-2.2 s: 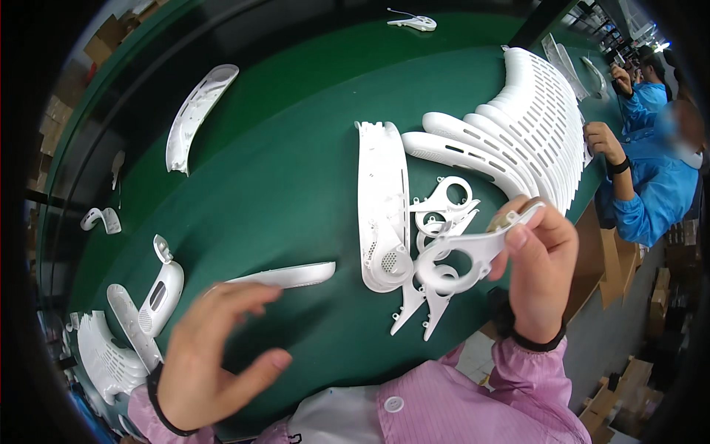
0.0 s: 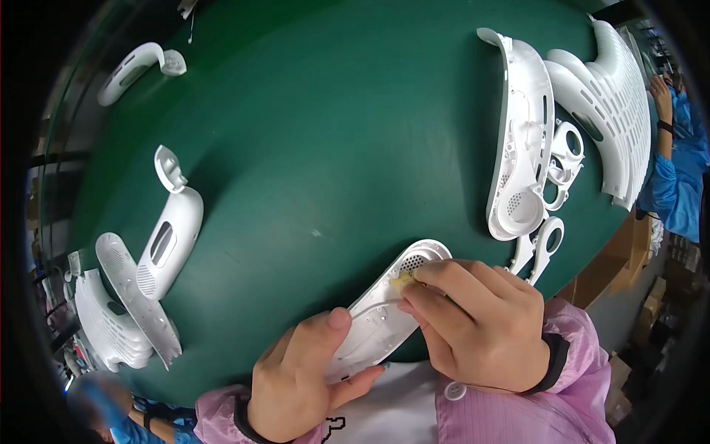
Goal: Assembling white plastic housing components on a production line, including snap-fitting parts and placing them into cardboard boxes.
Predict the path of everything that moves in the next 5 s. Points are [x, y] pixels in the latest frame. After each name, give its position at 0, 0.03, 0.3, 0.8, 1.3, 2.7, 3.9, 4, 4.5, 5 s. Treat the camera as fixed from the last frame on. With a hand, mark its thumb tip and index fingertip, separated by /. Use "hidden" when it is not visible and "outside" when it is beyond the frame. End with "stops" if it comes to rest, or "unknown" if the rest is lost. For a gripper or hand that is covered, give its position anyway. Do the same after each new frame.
white curved housing shell: [380, 313] [382, 311] [381, 308] [412, 300] hidden hidden hidden hidden outside outside
white curved housing shell: [171, 235] [171, 235] [171, 235] [171, 235] [171, 235] [171, 235] [350, 313] [350, 312] [224, 280] [191, 22]
white ring bracket: [547, 244] [547, 244] [547, 244] [547, 244] [547, 244] [419, 311] [360, 284] [360, 284] [241, 242] hidden
white ring bracket: [521, 253] [521, 253] [521, 253] [521, 253] [521, 253] [521, 253] [521, 253] [521, 253] [521, 253] [504, 239]
left hand: [375, 371]/[330, 303] [373, 370]/[335, 302] [378, 366]/[360, 306] [366, 366]/[363, 310] unknown
right hand: [418, 305]/[417, 288] [414, 304]/[413, 286] [427, 329]/[421, 297] [452, 316]/[449, 299] [563, 257]/[565, 236] [448, 327]/[456, 321] [406, 316]/[385, 289] [407, 316]/[386, 290] [556, 260]/[560, 245] [529, 246]/[535, 212]

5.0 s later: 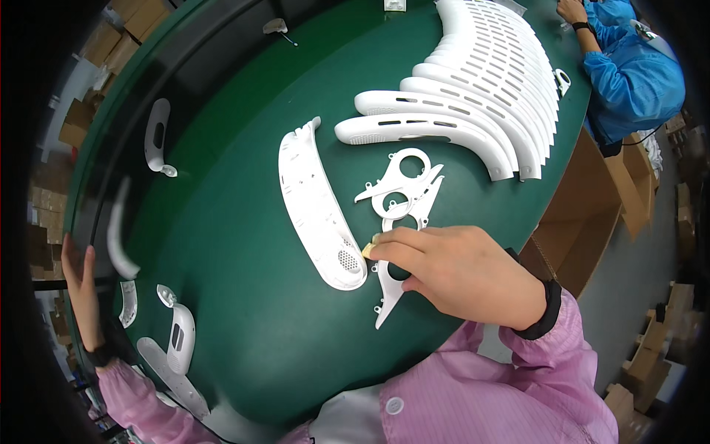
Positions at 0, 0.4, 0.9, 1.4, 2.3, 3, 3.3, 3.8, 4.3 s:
white curved housing shell: [180, 335] [183, 300] [163, 337] [259, 344] [298, 369] [299, 374] [291, 371] [254, 354] [117, 211]
white ring bracket: [390, 283] [414, 298] [400, 316] [316, 377] [293, 349] [295, 350] [299, 351] [262, 334] hidden
left hand: [91, 251]/[77, 232] [201, 303]/[164, 272] [184, 321]/[167, 312] [232, 400]/[236, 387] [318, 415]/[266, 354] [317, 421]/[290, 370] [299, 413]/[283, 370] [256, 409]/[228, 359] [117, 223]/[108, 203]
right hand: [412, 280]/[384, 254] [441, 291]/[431, 278] [443, 299]/[426, 300] [353, 374]/[340, 369] [336, 360]/[312, 349] [312, 397]/[295, 363] [335, 379]/[329, 366] [345, 372]/[333, 355] [382, 302]/[361, 292]

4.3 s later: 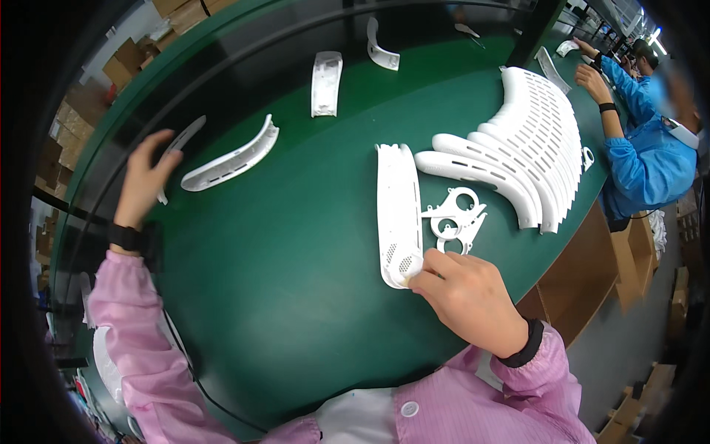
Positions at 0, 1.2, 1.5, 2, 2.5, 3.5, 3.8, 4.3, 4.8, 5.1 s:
white curved housing shell: [177, 147] [216, 130] stops
white curved housing shell: [233, 161] [272, 291] [296, 326] [311, 347] [314, 343] [311, 344] [304, 343] [175, 179] [211, 130] [211, 130]
white ring bracket: [407, 264] [416, 331] [400, 336] [331, 322] [331, 323] [329, 328] [325, 327] [182, 148] hidden hidden
white ring bracket: [457, 241] [457, 241] [457, 241] [457, 241] [457, 241] [457, 241] [457, 241] [457, 241] [454, 241] [464, 284]
left hand: [174, 158]/[168, 135] [287, 340]/[261, 285] [262, 355]/[267, 319] [311, 383]/[284, 322] [314, 385]/[296, 328] [301, 381]/[293, 339] [299, 374]/[293, 334] [160, 210]/[152, 175] [169, 217]/[156, 194] [178, 227]/[171, 210]
right hand: [431, 290]/[418, 279] [440, 347]/[433, 334] [428, 344]/[419, 332] [357, 348]/[340, 332] [356, 353]/[340, 325] [355, 348]/[346, 337] [347, 354]/[328, 334] [492, 261]/[490, 244] [456, 270]/[465, 263] [487, 307]/[485, 299]

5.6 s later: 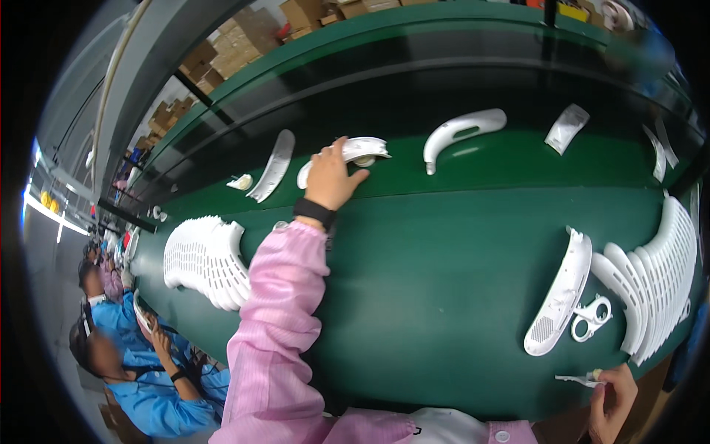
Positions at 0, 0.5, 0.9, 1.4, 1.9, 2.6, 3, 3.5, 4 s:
white curved housing shell: [346, 153] [419, 183] [451, 343] [435, 379] [442, 382] [442, 383] [437, 385] [446, 386] [456, 376]
white ring bracket: [581, 380] [598, 380] [517, 382] [471, 369] [472, 382] [467, 382] [468, 381] [445, 413] [477, 373]
left hand: [362, 175]/[345, 138] [378, 211]/[396, 199] [407, 375]/[424, 333] [396, 382]/[429, 336] [412, 406]/[446, 367] [413, 410]/[445, 373] [413, 412]/[441, 374] [414, 408]/[438, 355] [423, 411]/[444, 345]
right hand: [601, 382]/[599, 375] [591, 403]/[604, 395] [526, 407]/[538, 394] [485, 399]/[486, 390] [471, 411]/[476, 395] [458, 415]/[468, 394] [443, 409]/[466, 386] [464, 426]/[470, 405] [474, 399]/[482, 387]

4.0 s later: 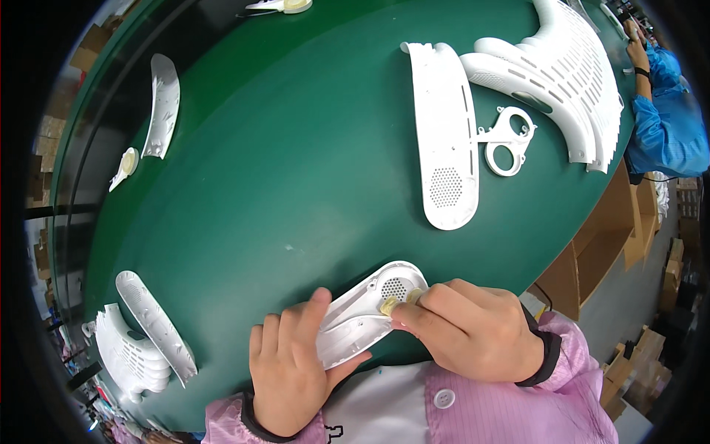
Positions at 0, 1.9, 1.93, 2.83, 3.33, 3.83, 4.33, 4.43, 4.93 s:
white curved housing shell: [361, 314] [48, 172] [51, 181] hidden hidden hidden hidden hidden hidden
white curved housing shell: [163, 107] [163, 107] [163, 107] [249, 59] [341, 299] [357, 308] stops
white ring bracket: [509, 128] [499, 132] [494, 131] [473, 280] [455, 292] [386, 294] stops
left hand: [366, 356]/[315, 290] [47, 198]/[46, 185] [45, 187]/[45, 179] [164, 100]/[194, 59] [313, 329]/[286, 268] [368, 344]/[317, 274] [370, 350]/[344, 288] stops
right hand: [406, 321]/[402, 309] [538, 153]/[518, 120] [534, 152]/[509, 114] [508, 294]/[513, 269] [481, 311]/[489, 292] [416, 315]/[411, 296] [394, 330]/[396, 300] [390, 346]/[399, 308] [392, 324]/[390, 305]

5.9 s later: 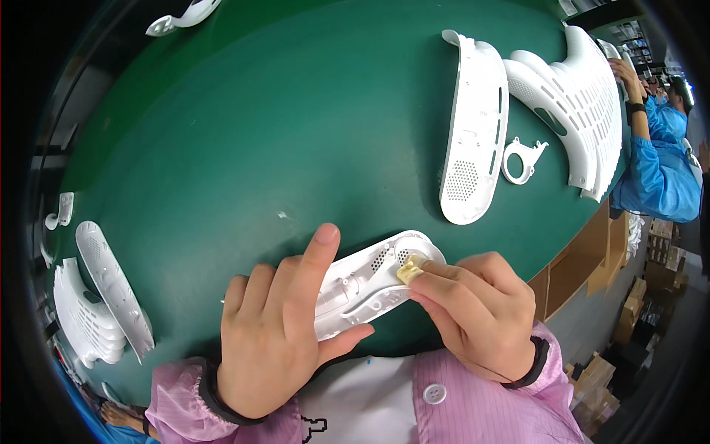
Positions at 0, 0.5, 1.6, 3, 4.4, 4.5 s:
white ring bracket: [399, 273] [388, 255] [407, 271] [388, 269] hidden hidden
white ring bracket: [520, 161] [520, 161] [520, 161] [520, 161] [528, 169] [555, 179]
left hand: [364, 326]/[323, 223] [369, 325]/[348, 250] [363, 335]/[349, 262] [371, 336]/[341, 272] unknown
right hand: [424, 290]/[422, 270] [396, 284]/[399, 260] [422, 301]/[433, 281] [390, 331]/[398, 283] [516, 204]/[529, 198] [541, 220]/[551, 212]

